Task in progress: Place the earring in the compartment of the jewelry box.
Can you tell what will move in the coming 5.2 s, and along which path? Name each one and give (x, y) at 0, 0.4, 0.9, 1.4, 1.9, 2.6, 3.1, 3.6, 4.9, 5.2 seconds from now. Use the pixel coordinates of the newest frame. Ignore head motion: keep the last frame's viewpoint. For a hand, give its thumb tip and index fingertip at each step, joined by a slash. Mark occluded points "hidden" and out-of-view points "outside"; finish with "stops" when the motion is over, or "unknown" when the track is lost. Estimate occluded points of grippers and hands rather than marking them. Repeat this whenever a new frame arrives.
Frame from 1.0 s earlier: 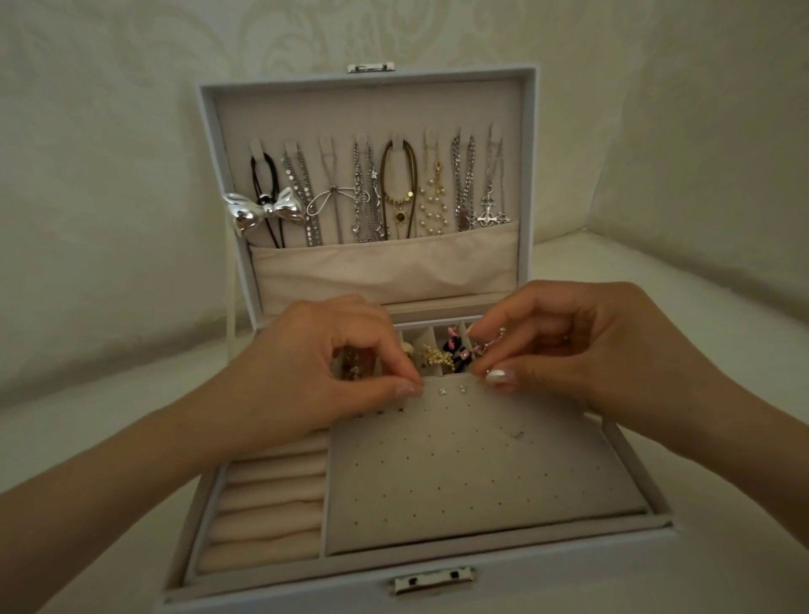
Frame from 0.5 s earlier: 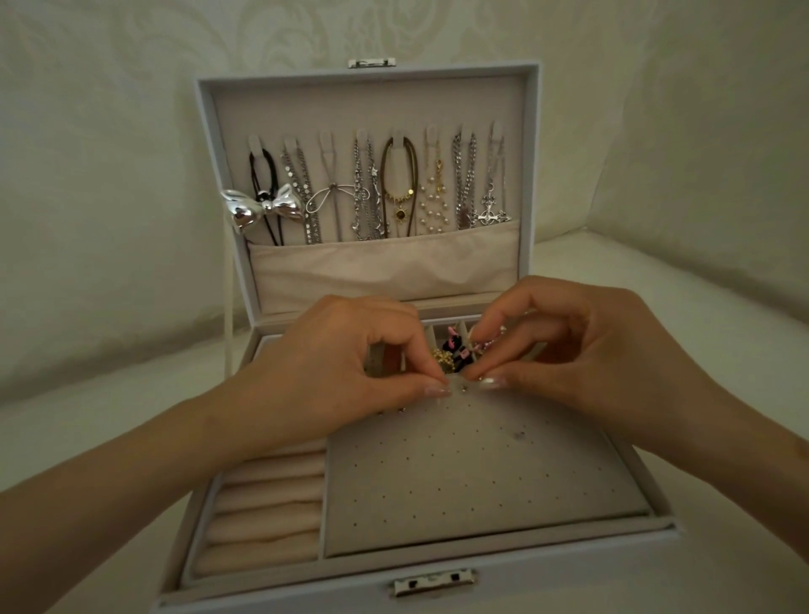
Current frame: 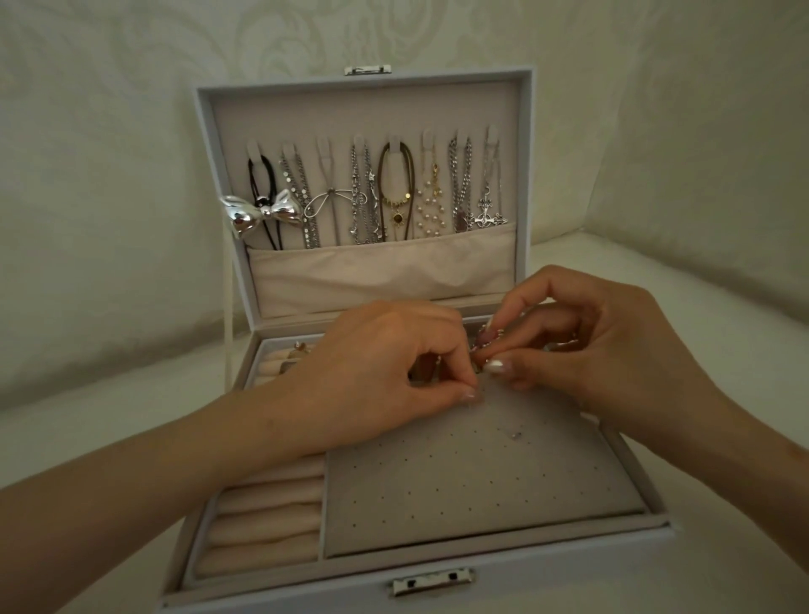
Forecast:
small silver stud earring: (514, 434) (514, 434) (514, 434) (514, 434) (514, 434) (514, 405) (505, 366) (499, 367) (408, 399) (407, 399)
left hand: (484, 397)/(474, 392) (481, 393)/(470, 396) (464, 410)/(474, 406) (485, 384)/(480, 325) (503, 383)/(502, 313) (453, 355)/(455, 340) (465, 401)/(448, 393) (451, 396)/(442, 395) (336, 321)/(364, 316) (341, 319)/(368, 314)
right hand: (481, 370)/(489, 334) (482, 374)/(488, 331) (486, 359)/(496, 312) (472, 354)/(501, 311) (518, 505)/(499, 418) (515, 412)/(515, 417) (518, 372)/(503, 363) (515, 378)/(499, 366) (400, 406)/(403, 400) (398, 403)/(401, 397)

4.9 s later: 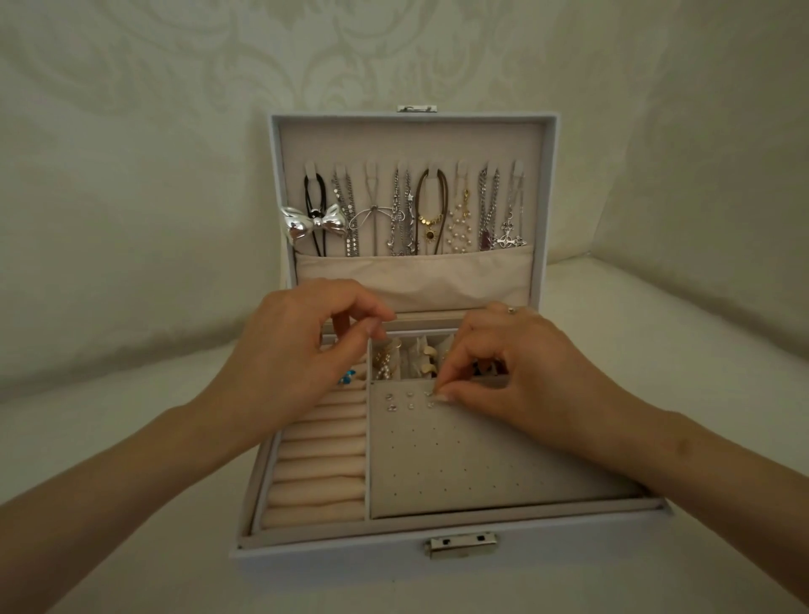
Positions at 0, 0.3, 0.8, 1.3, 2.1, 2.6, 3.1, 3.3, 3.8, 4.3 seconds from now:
white jewelry box with hinged lid: (430, 361) (430, 361) (430, 361) (430, 361) (430, 361) (448, 396) (450, 434) (450, 428) (451, 428) (559, 308)
left hand: (383, 321)/(404, 318) (388, 319)/(408, 317) (398, 354)/(414, 353) (396, 348)/(412, 349) (234, 158)/(255, 180) (117, 219)/(270, 236) (227, 417)/(256, 382) (249, 433)/(263, 388) (260, 455)/(276, 394) (533, 314)/(460, 281)
right hand: (430, 400)/(433, 394) (428, 397)/(431, 391) (428, 397)/(431, 393) (429, 405)/(433, 396) (578, 127)/(557, 159) (728, 190)/(613, 216) (635, 390)/(608, 339) (630, 413)/(611, 351) (622, 423)/(606, 362) (697, 284)/(671, 274)

